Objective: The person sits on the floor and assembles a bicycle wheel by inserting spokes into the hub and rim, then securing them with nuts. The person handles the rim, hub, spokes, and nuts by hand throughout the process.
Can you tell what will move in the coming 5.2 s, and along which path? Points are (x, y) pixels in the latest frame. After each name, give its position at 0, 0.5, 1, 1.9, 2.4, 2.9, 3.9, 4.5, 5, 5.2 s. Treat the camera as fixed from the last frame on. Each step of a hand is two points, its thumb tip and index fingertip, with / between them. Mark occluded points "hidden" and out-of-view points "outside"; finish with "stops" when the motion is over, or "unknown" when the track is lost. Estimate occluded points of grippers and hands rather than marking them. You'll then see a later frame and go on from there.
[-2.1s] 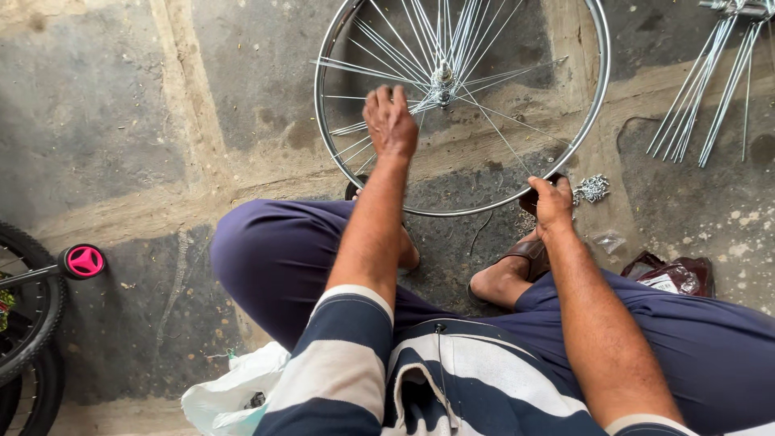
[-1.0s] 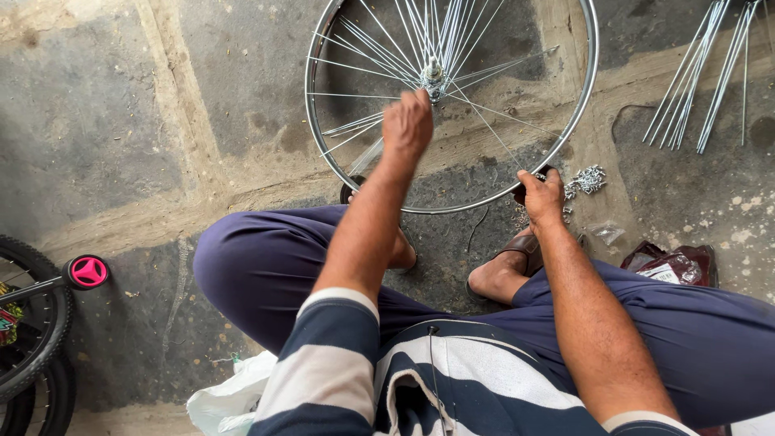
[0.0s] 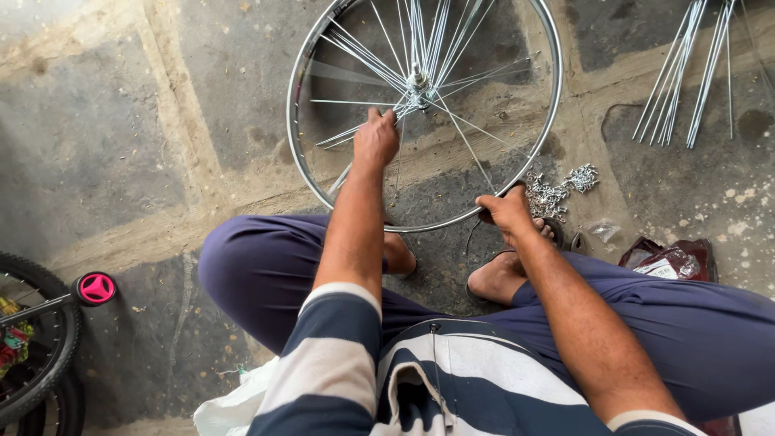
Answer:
silver bicycle wheel with hub and spokes: (423, 93) (423, 94) (423, 100) (422, 113) (422, 109) (421, 107) (416, 122) stops
left hand: (395, 125)/(392, 119) (428, 172)/(423, 170) (447, 193)/(432, 179) (502, 183)/(499, 193) (502, 182)/(499, 192) (503, 181)/(502, 191) (512, 178)/(511, 187) (513, 177)/(510, 189) (512, 179)/(508, 195) (520, 186)/(520, 191)
right hand: (480, 200)/(500, 188) (482, 194)/(505, 183) (487, 190)/(502, 181) (538, 190)/(536, 188) (544, 190)/(548, 188) (551, 177)/(551, 178) (553, 196)/(551, 188) (524, 201)/(540, 194) (520, 197)/(536, 193) (519, 197)/(527, 190)

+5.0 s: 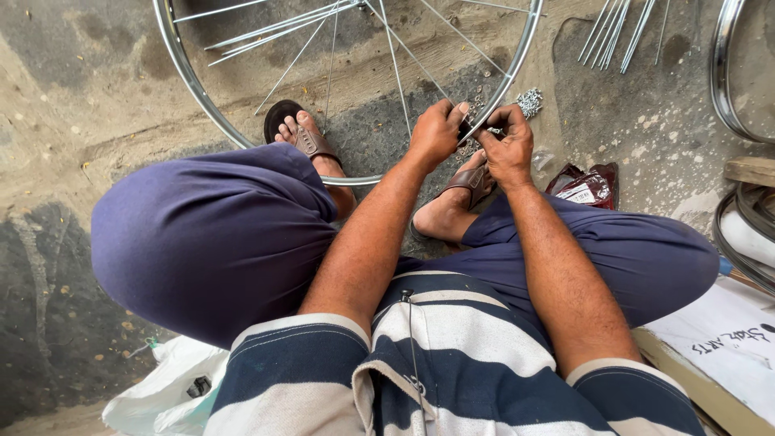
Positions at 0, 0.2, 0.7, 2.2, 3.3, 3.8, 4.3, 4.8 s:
silver bicycle wheel with hub and spokes: (348, 27) (349, 25) (348, 16) (348, 22) (343, 45) (340, 21) outside (342, 1)
right hand: (474, 129)/(492, 124) (473, 128)/(480, 120) (517, 107)/(524, 101) (504, 125)/(506, 118) (502, 100)/(502, 104) (522, 93)/(519, 95) (537, 109)/(540, 104) (518, 113)/(518, 106)

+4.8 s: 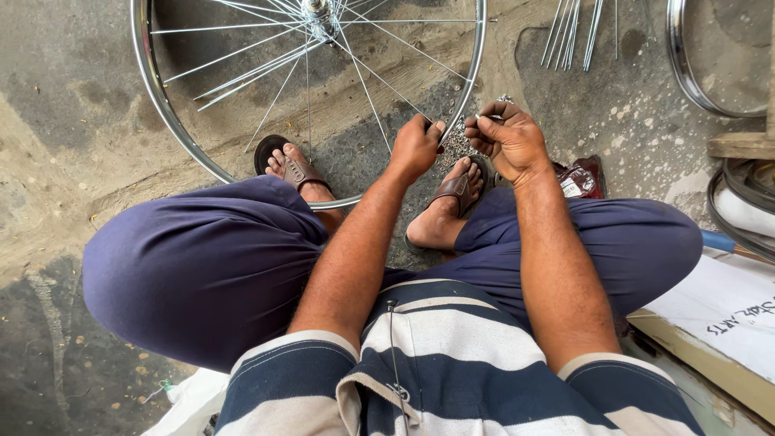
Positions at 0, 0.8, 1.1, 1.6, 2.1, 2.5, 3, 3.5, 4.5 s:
silver bicycle wheel with hub and spokes: (310, 39) (311, 37) (319, 47) (335, 65) (332, 76) (330, 73) (332, 74) (330, 76) (324, 46)
left hand: (440, 123)/(432, 133) (439, 124)/(435, 130) (435, 132)/(435, 126) (439, 128)/(433, 129) (445, 118)/(436, 114) stops
right hand: (485, 117)/(484, 111) (490, 116)/(489, 109) (473, 114)/(468, 106) (493, 102)/(495, 94) (467, 135)/(470, 129) (449, 156)/(451, 143) (467, 136)/(468, 129) (460, 137)/(472, 126) (457, 135)/(458, 126)

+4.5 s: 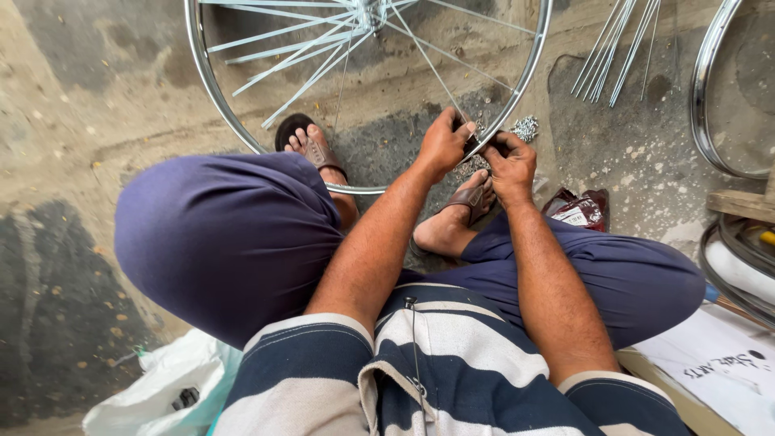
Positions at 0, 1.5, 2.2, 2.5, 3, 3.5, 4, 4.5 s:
silver bicycle wheel with hub and spokes: (368, 34) (375, 19) (372, 16) (372, 18) (373, 19) (374, 24) (384, 11) (380, 17)
left hand: (472, 125)/(464, 126) (475, 125)/(452, 106) (470, 127)/(453, 110) (472, 128)/(453, 108) (466, 112)/(456, 108) (472, 129)/(452, 108) (325, 41)/(324, 24) (364, 60)/(363, 51)
right hand: (483, 146)/(486, 138) (477, 139)/(478, 134) (474, 139)/(476, 135) (473, 142)/(477, 137) (488, 142)/(480, 134) (496, 131)/(485, 135) (485, 113)/(491, 119) (480, 114)/(489, 117)

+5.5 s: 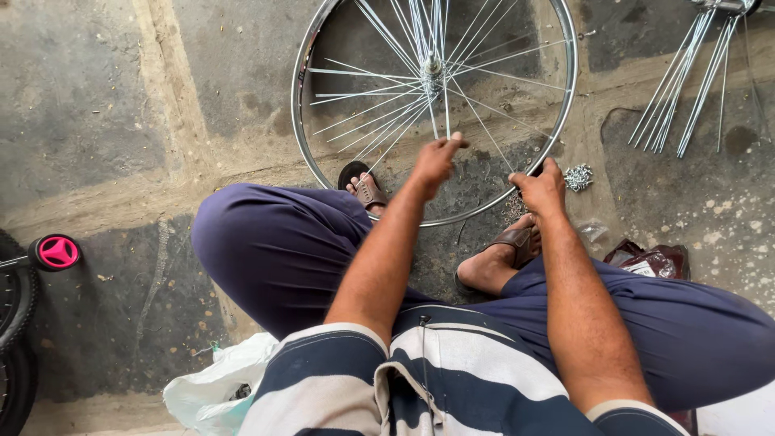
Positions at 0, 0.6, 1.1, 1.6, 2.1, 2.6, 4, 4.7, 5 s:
silver bicycle wheel with hub and spokes: (432, 82) (438, 84) (436, 96) (434, 100) (434, 90) (434, 91) (430, 111) (429, 108) (431, 104)
left hand: (459, 134)/(469, 144) (438, 166)/(427, 134) (478, 181)/(466, 177) (507, 181)/(499, 190) (509, 180)/(501, 190) (508, 181)/(502, 191) (514, 175)/(504, 187) (515, 181)/(510, 192) (516, 190)/(508, 197)
right hand: (512, 176)/(529, 171) (517, 167)/(534, 164) (538, 155)/(549, 153) (525, 192)/(529, 188) (531, 189)/(536, 185) (559, 179)/(560, 183) (520, 204)/(540, 198) (520, 201)/(529, 198) (518, 201)/(522, 199)

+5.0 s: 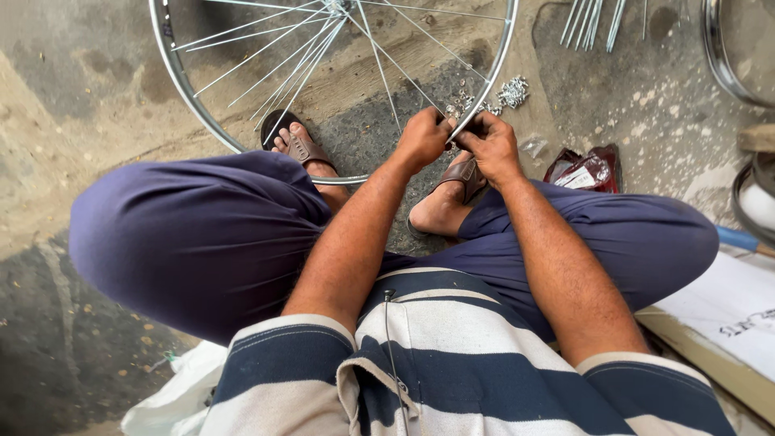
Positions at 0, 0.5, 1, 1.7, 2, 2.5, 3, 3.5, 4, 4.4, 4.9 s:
silver bicycle wheel with hub and spokes: (335, 28) (329, 25) (333, 23) (333, 28) (334, 26) (337, 21) (336, 21) (339, 10) stops
right hand: (456, 132)/(461, 129) (514, 113)/(519, 107) (488, 141)/(502, 132) (485, 121)/(485, 116) (481, 125)/(482, 118) (475, 113)/(481, 108) (496, 111)/(498, 102) (485, 97)/(489, 103) (475, 93)/(479, 104) (480, 96)/(481, 96) (534, 79)/(534, 71)

